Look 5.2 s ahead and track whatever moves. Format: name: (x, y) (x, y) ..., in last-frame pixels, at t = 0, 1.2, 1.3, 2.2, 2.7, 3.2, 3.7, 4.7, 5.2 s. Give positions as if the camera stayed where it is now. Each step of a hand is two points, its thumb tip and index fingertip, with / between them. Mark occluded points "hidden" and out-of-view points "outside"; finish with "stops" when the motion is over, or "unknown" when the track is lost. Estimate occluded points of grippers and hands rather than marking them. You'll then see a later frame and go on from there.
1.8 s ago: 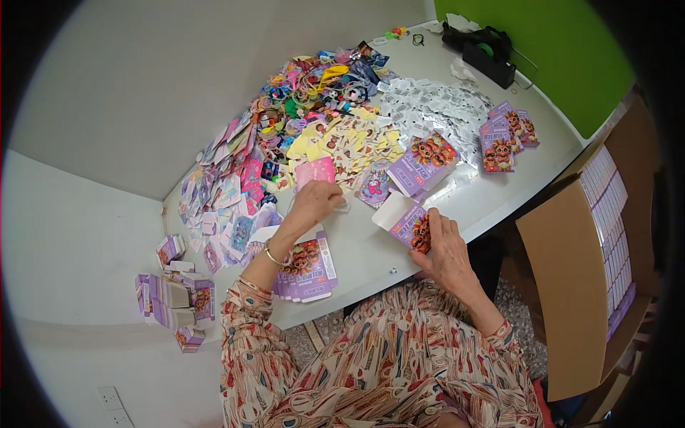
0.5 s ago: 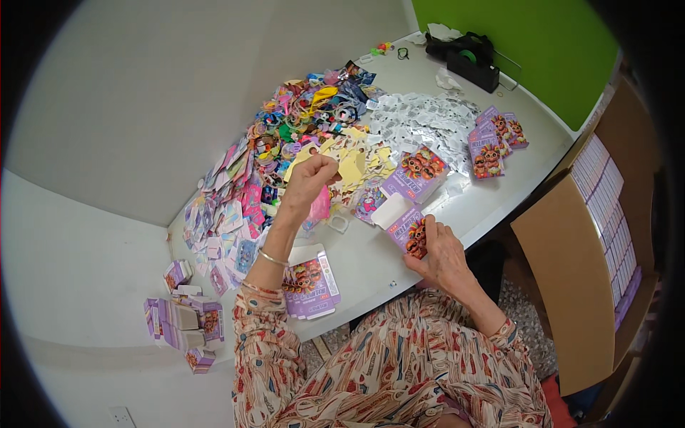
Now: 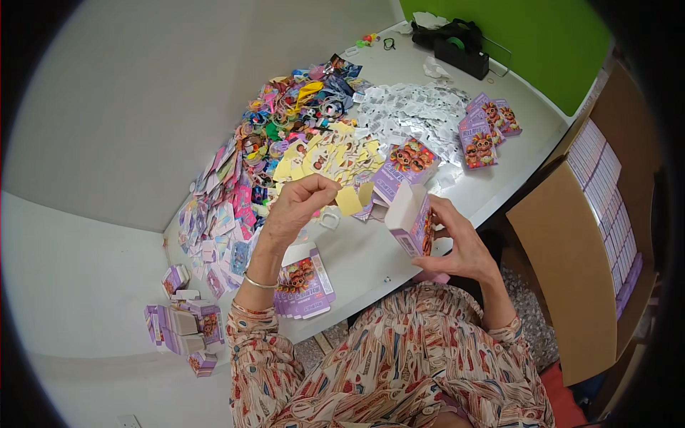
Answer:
purple cartoon box: (411, 221) (410, 233) (410, 232) (408, 227) (410, 225) (411, 229) (412, 229) (404, 128) (381, 136)
yellow sticker: (366, 193) (426, 213) (429, 212) (428, 210) (429, 209) (429, 211) (432, 212) (383, 131) (393, 118)
small silver packet: hidden hidden hidden (359, 117) (349, 152) hidden hidden hidden hidden
left hand: (333, 189)/(339, 191) (378, 213)/(380, 206) (371, 155)/(370, 153) (359, 117)/(357, 118) (350, 145)/(350, 148) (379, 182)/(381, 176) (350, 152)/(344, 151) (364, 141)/(361, 138) (326, 130)/(325, 126)
right hand: (417, 261)/(423, 205) (416, 262)/(429, 213) (417, 262)/(430, 214) (414, 259)/(430, 213) (414, 256)/(429, 208) (414, 259)/(430, 211) (415, 260)/(432, 211) (416, 154)/(390, 134) (386, 169)/(390, 122)

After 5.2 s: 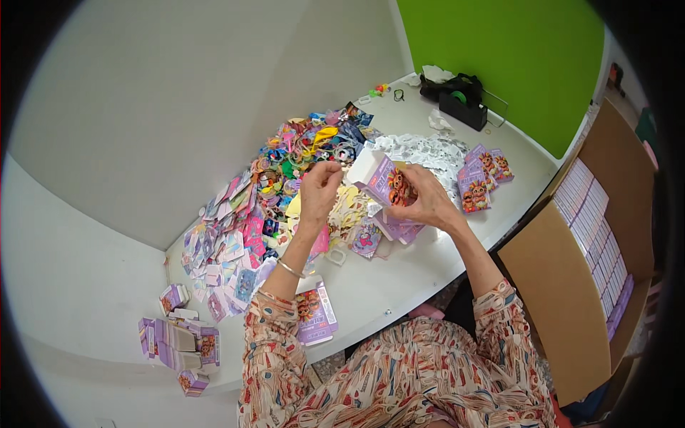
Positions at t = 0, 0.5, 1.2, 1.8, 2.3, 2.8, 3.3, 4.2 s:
purple cartoon box: (389, 182) (389, 213) (378, 280) (376, 280) (372, 284) (368, 280) stops
yellow sticker: (400, 166) (406, 189) (391, 262) (390, 256) (386, 261) stops
pink card packet: (320, 241) (320, 241) (318, 236) (313, 239) (311, 240) (329, 262) (349, 278) hidden
left hand: (340, 173)/(339, 169) (354, 196)/(356, 191) (311, 245)/(305, 223) (305, 244)/(297, 230) (314, 261)/(298, 234) (307, 270)/(311, 243) (342, 309)/(351, 259) (276, 195)/(274, 191)
right hand: (392, 211)/(397, 170) (393, 239)/(402, 192) (380, 306)/(389, 262) (375, 299)/(389, 258) (373, 302)/(385, 262) (374, 302)/(383, 260) (372, 308)/(381, 266) (368, 304)/(382, 267)

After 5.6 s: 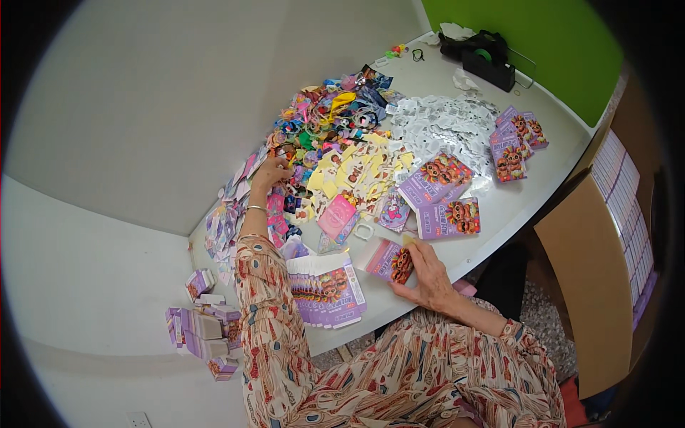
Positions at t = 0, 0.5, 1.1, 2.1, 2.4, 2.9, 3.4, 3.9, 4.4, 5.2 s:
purple cartoon box: hidden (390, 260) hidden (391, 254) (384, 252) (387, 255) (396, 228) (422, 232) (415, 239) (397, 251)
yellow sticker: hidden (407, 241) hidden (407, 234) (403, 232) (406, 235) (414, 215) (445, 213) (438, 220) (421, 229)
round blue and yellow keychain: hidden hidden hidden (300, 168) (341, 224) hidden hidden hidden (379, 270) (370, 264)
left hand: (291, 172)/(288, 170) (295, 159)/(291, 155) (317, 151)/(314, 145) (304, 165)/(304, 156) (346, 225)/(345, 207) (359, 251)/(359, 242) (410, 302)/(407, 282) (426, 302)/(425, 274) (368, 273)/(367, 267) (379, 267)/(360, 244)

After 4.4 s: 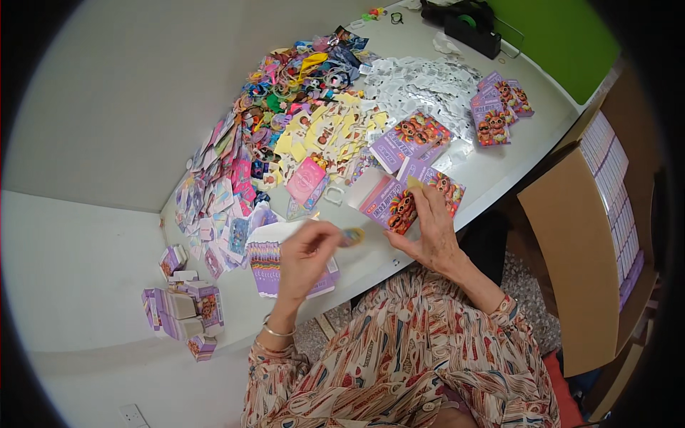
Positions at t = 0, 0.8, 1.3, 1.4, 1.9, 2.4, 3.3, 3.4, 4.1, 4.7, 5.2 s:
purple cartoon box: (389, 202) (369, 214) (350, 232) (353, 232) (332, 209) (343, 198) stops
purple cartoon box: (439, 186) (439, 186) (439, 186) (439, 186) (425, 188) (427, 219) (425, 211) (424, 213) (431, 205) (424, 203) (414, 222)
yellow sticker: (413, 183) (394, 192) (401, 185) (418, 166) (437, 176) (426, 177) (396, 180) (399, 188) hidden hidden hidden
flat unfolded purple carton: (306, 258) (306, 258) (306, 258) (306, 258) (306, 258) (306, 258) hidden hidden hidden (312, 226) (302, 208)
left hand: (338, 240)/(337, 234) (350, 234)/(329, 209) (344, 248)/(328, 225) (345, 247)/(329, 224) (331, 220)/(301, 198) (388, 199)/(393, 177) (376, 184)/(377, 175) (379, 187)/(381, 178) (365, 109)/(360, 104) (374, 143)/(373, 144) (390, 207)/(395, 197)
right hand: (390, 234)/(412, 188) (374, 242)/(393, 195) (407, 189)/(407, 174) (423, 170)/(424, 154) (425, 213)/(443, 169) (445, 241)/(417, 200) (446, 199)/(402, 201) (445, 200)/(402, 202) (443, 193)/(405, 197) (430, 187)/(400, 194) (426, 195)/(394, 203)

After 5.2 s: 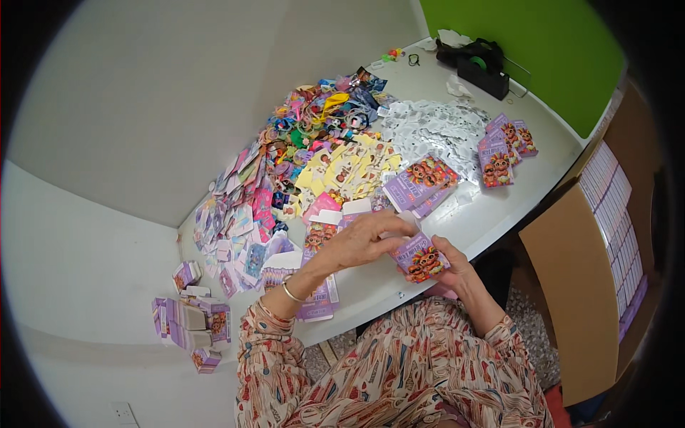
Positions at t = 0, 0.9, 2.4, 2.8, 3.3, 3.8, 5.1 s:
purple cartoon box: (418, 256) (401, 244) stops
dark purple cartoon card: hidden hidden hidden hidden hidden (258, 200) (368, 212)
left hand: (400, 243)/(405, 234) (277, 197)/(264, 196) (267, 192)/(249, 189) (263, 190)/(254, 182) (255, 177)/(252, 182) (240, 192)/(241, 198) (333, 213)/(336, 216)
right hand: (434, 233)/(405, 239) (392, 261)/(412, 226) (392, 259)/(413, 223) (394, 260)/(415, 225) (389, 261)/(409, 225) stops

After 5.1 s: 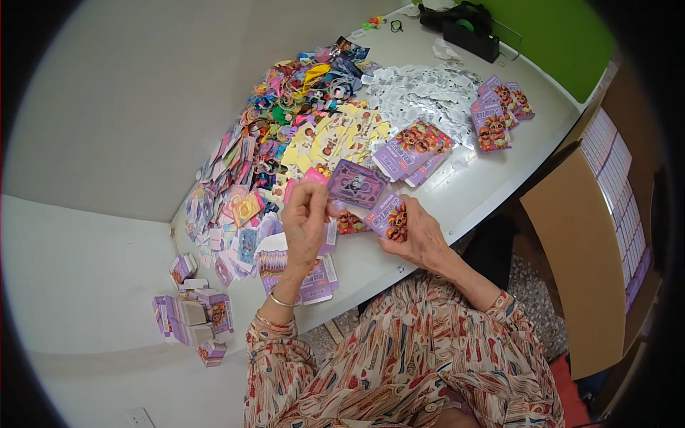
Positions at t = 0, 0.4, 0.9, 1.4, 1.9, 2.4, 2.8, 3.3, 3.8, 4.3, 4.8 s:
purple cartoon box: (390, 217) (398, 216) (398, 216) (401, 214) (403, 209) (401, 213) (395, 209) stops
dark purple cartoon card: (356, 185) (356, 197) (365, 191) (364, 200) (358, 193) (390, 203) (387, 202) stops
left hand: (319, 189)/(322, 192) (321, 212)/(322, 214) (334, 207)/(333, 205) (329, 210)/(329, 203) (332, 202)/(329, 194) (372, 221)/(376, 208) (267, 145)/(265, 145) (269, 139)/(267, 137) (365, 196)/(368, 183) (268, 166)/(260, 167) (252, 147)/(247, 152)
right hand: (385, 238)/(403, 194) (392, 231)/(408, 189) (394, 231)/(408, 190) (396, 230)/(410, 187) (398, 227)/(412, 183) (396, 234)/(407, 189) (393, 233)/(405, 188) stops

